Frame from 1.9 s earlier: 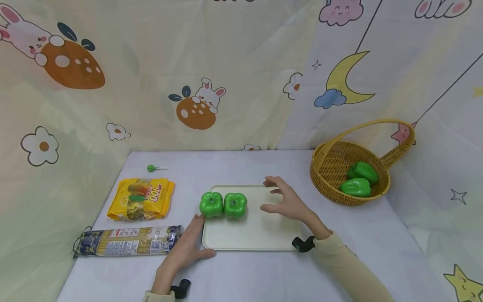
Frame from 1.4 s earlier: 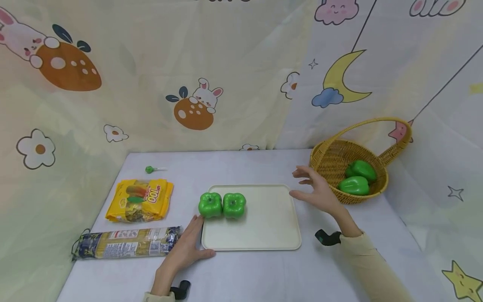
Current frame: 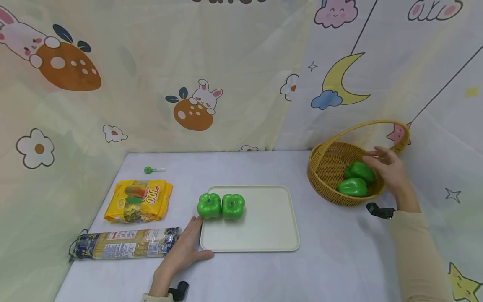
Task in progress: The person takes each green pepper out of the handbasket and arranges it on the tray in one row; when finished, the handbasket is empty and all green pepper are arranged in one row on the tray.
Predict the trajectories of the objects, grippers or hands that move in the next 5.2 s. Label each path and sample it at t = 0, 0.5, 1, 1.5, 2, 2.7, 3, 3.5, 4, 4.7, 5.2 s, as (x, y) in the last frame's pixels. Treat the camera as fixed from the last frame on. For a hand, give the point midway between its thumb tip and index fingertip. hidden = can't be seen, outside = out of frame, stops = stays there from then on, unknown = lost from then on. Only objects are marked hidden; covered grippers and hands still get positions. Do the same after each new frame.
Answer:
green bell pepper: (361, 172) (361, 172) (361, 172) (360, 171) (358, 171) (357, 169) (357, 168) (357, 165) (358, 162) (349, 163) (329, 169)
right hand: (373, 151) (373, 151) (368, 156) (362, 161) (358, 167) (358, 164) (358, 163) (361, 159) (364, 155) (356, 160) (335, 167)

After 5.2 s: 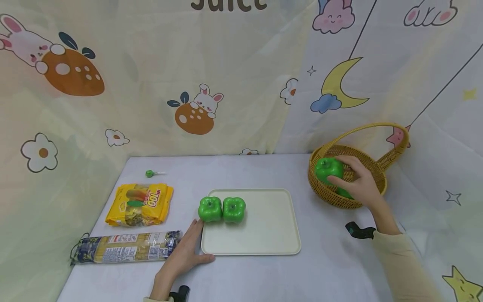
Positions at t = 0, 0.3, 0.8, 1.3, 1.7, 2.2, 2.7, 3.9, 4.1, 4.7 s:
green bell pepper: (329, 171) (320, 172) (298, 179) (277, 196) (267, 201) (262, 204) (261, 206) (259, 208) stops
right hand: (335, 170) (326, 171) (306, 179) (283, 195) (274, 202) (269, 207) (268, 209) (264, 209) stops

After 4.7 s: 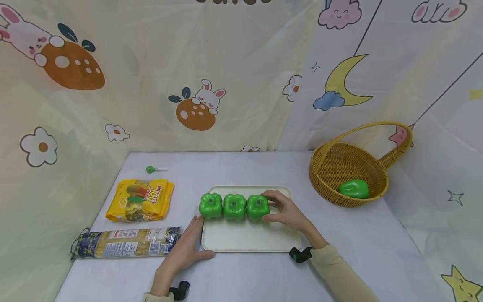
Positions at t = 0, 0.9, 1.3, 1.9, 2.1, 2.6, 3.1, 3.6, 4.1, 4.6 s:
right hand: (263, 209) (263, 209) (263, 209) (266, 208) (270, 205) (286, 200) (312, 189) (340, 176) (357, 170) (368, 169)

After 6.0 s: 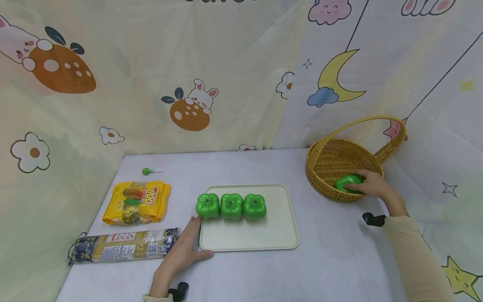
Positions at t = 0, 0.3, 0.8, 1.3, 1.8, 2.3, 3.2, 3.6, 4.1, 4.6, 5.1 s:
green bell pepper: (349, 184) (349, 183) (348, 183) (346, 180) (348, 174) (344, 173) (321, 186) (311, 188) (301, 194) (288, 200) (281, 204)
right hand: (350, 180) (349, 181) (348, 181) (348, 175) (353, 168) (350, 169) (321, 184) (309, 186) (297, 195) (284, 202) (278, 203)

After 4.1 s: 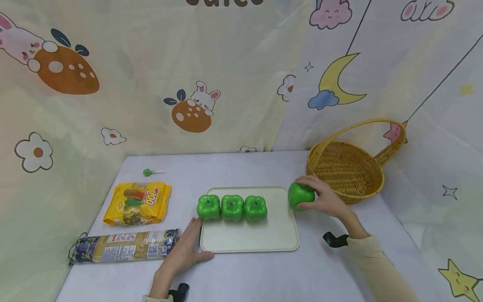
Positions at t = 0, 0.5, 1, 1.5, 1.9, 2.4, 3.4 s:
green bell pepper: (302, 195) (289, 202) (282, 205) (280, 207) stops
right hand: (298, 196) (284, 204) (278, 204) (276, 207) stops

